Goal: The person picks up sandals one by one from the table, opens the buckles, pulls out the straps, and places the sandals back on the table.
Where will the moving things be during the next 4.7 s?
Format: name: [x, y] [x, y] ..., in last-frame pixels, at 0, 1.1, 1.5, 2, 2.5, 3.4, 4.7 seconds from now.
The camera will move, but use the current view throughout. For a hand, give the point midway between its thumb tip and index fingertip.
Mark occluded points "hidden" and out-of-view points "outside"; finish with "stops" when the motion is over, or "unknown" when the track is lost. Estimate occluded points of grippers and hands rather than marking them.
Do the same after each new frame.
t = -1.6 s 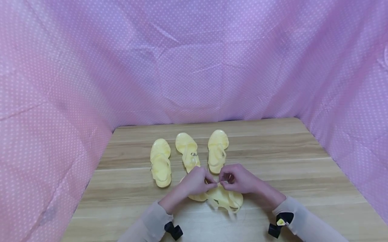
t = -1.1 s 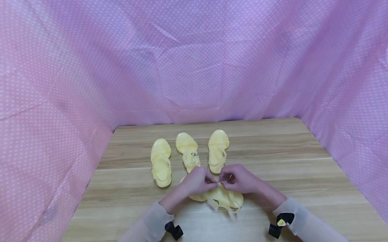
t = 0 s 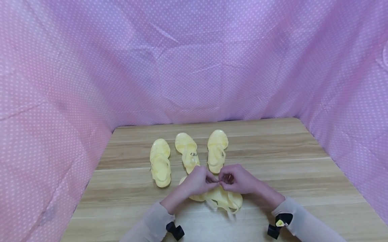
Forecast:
left hand: [218, 187] [218, 186] [218, 187] [217, 186] [216, 187] [196, 190] unknown
right hand: [220, 186] [220, 185] [220, 185] [220, 185] [220, 186] [223, 199] unknown

